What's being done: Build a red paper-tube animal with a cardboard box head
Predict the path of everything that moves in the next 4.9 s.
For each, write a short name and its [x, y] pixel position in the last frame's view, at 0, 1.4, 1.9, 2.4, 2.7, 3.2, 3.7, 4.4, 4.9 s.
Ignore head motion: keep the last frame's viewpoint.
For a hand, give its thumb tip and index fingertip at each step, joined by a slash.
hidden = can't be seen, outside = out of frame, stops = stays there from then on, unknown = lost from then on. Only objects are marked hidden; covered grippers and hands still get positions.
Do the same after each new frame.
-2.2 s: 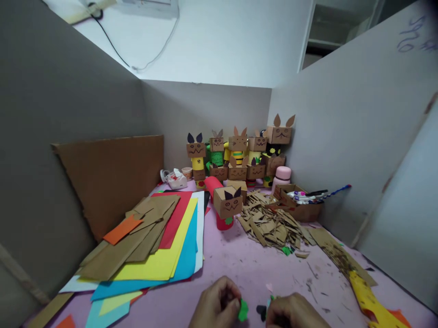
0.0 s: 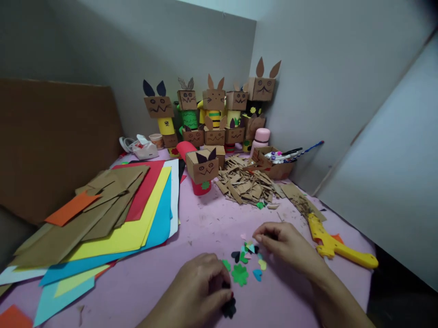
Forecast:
red paper-tube animal with cardboard head: [198, 167] [198, 167] [198, 167] [194, 170] [206, 175] [214, 197] stops
right hand: [256, 242]/[253, 247] [250, 231]/[250, 234] [201, 189]/[226, 163] [194, 170]/[226, 147] [235, 175]/[251, 147] [260, 196]/[253, 162] [254, 199]/[247, 166] [257, 202]/[247, 174] [259, 203]/[248, 172]

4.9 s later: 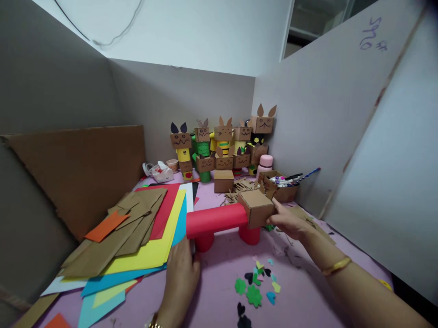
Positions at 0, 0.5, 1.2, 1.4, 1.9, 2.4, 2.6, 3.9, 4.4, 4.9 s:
green paper clover: [254, 295] [254, 295] [254, 295] [254, 295] [252, 293] [255, 288] [252, 293] [222, 264] [207, 277] [204, 288]
left hand: [194, 253]/[197, 240] [197, 251]/[198, 237] [196, 255]/[191, 233] [188, 251]/[182, 242] [203, 267]/[209, 259] [223, 275]/[232, 270] [244, 289]/[248, 276] [224, 259]/[222, 262] [204, 273]/[206, 280] [203, 280]/[199, 296]
right hand: [269, 223]/[257, 195] [269, 226]/[259, 195] [281, 228]/[277, 207] [273, 277]/[266, 268] [261, 308]/[253, 305] [258, 289]/[255, 299] [253, 285]/[257, 301] [247, 285]/[251, 304] [280, 244]/[274, 246] [281, 249]/[277, 245]

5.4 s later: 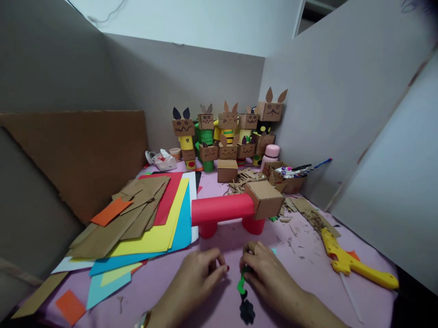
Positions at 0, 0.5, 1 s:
green paper clover: [244, 273] [258, 316] [259, 306]
yellow hot glue gun: [348, 262] [348, 262] [345, 254]
left hand: [226, 269]/[225, 276] [235, 286]/[236, 274] [233, 263]/[233, 270]
right hand: [249, 270]/[241, 274] [265, 302]/[255, 301] [362, 266]/[350, 240]

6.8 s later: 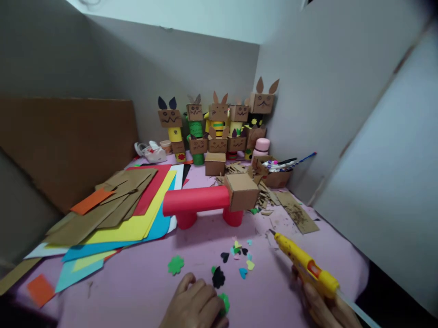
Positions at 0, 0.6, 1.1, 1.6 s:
left hand: [221, 305]/[221, 313] [205, 285]/[208, 295] [202, 285]/[204, 303] [214, 299]/[218, 304]
right hand: [304, 278]/[299, 265] [295, 293]/[289, 281] [232, 309]/[227, 313] [238, 307]/[230, 306]

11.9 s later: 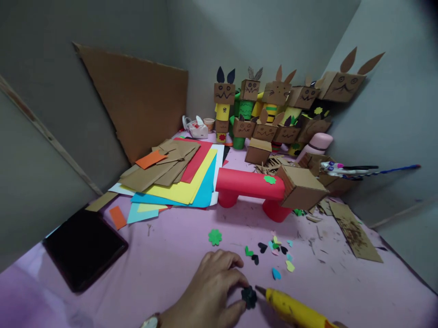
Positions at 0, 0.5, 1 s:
yellow hot glue gun: hidden [371, 270] [386, 284]

